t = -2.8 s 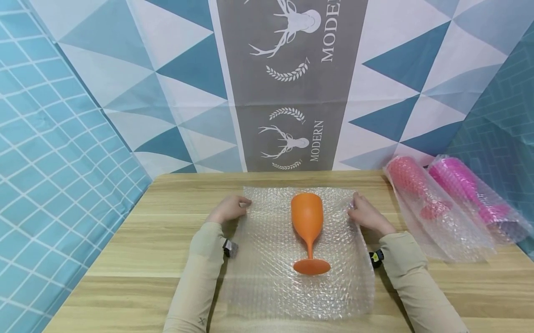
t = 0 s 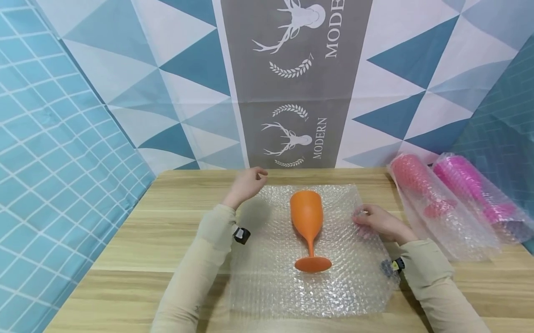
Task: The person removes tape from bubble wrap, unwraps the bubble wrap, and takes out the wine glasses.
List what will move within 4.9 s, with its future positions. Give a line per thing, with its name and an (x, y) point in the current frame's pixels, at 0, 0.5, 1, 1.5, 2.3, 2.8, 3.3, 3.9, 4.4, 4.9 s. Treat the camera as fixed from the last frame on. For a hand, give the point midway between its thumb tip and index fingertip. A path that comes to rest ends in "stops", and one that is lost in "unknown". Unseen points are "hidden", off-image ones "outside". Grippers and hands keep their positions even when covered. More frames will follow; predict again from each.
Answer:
orange plastic wine glass: (308, 225) (308, 225) (308, 225) (308, 225) (308, 225) (307, 225) (303, 222) (299, 215) (294, 210) (285, 201)
left hand: (263, 176) (282, 186) (291, 193) (296, 196) (298, 199) (298, 202) (293, 200) (290, 193) (283, 187) (273, 180)

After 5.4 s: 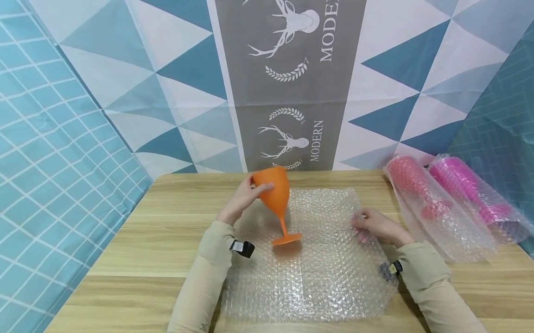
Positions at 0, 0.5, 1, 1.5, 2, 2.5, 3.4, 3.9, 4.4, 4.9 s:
orange plastic wine glass: (276, 200) (267, 195) (263, 191) (252, 186) (244, 182) (233, 179) (224, 178) (220, 178) (217, 178) (210, 177)
left hand: (264, 180) (250, 174) (245, 172) (233, 168) (225, 166) (213, 163) (205, 163) (202, 163) (199, 163) (193, 162)

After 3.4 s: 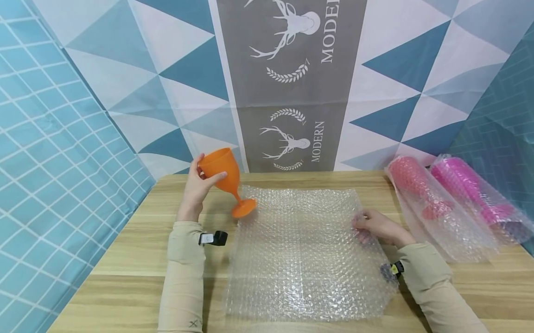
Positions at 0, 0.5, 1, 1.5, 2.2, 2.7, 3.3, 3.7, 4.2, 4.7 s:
orange plastic wine glass: (226, 179) (222, 178) (219, 179) (212, 177) (205, 177) (204, 178) (198, 178) (193, 177) (188, 177) (182, 177)
left hand: (207, 163) (204, 164) (202, 164) (195, 163) (190, 164) (188, 165) (183, 165) (178, 165) (173, 165) (167, 165)

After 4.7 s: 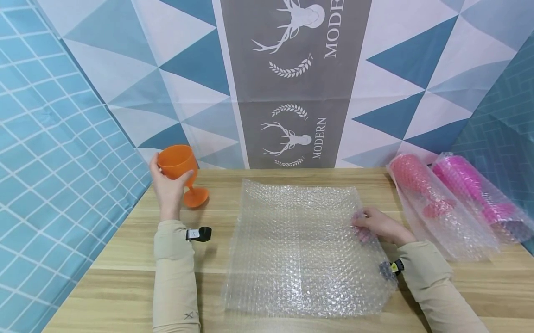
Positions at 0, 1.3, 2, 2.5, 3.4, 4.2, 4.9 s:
orange plastic wine glass: (183, 172) (171, 179) stops
left hand: (167, 161) (156, 169) (152, 169) unknown

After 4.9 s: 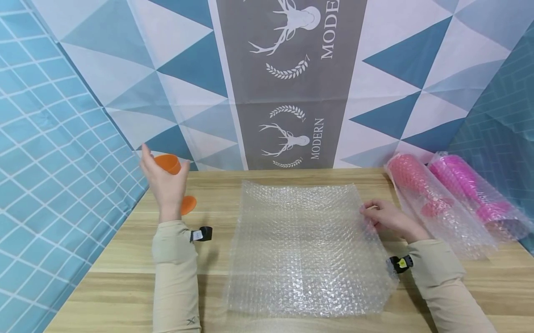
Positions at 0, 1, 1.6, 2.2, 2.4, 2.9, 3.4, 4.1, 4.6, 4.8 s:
left hand: (157, 151) (174, 150) (189, 151) (212, 159) (219, 160) (235, 165) (237, 166) (242, 168) (247, 170) (250, 172)
right hand: (358, 211) (356, 212) (364, 203) (381, 189) (390, 187) (403, 185) (416, 184) (425, 191) (432, 197) (435, 198)

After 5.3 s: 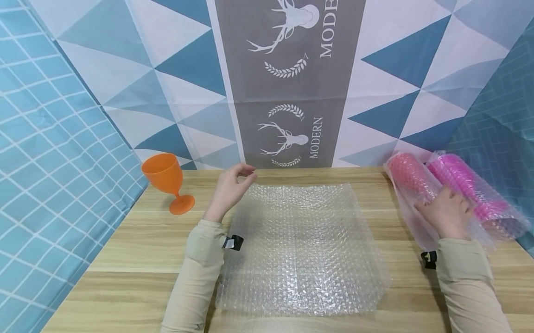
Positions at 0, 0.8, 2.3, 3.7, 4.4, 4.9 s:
red wine glass in bubble wrap: (431, 201) (431, 202) (405, 200) (365, 190) (351, 199) (338, 209)
left hand: (250, 173) (265, 182) (270, 184) (279, 190) (280, 192) (284, 190)
right hand: (431, 201) (432, 201) (418, 182) (383, 183) (366, 186) (350, 193)

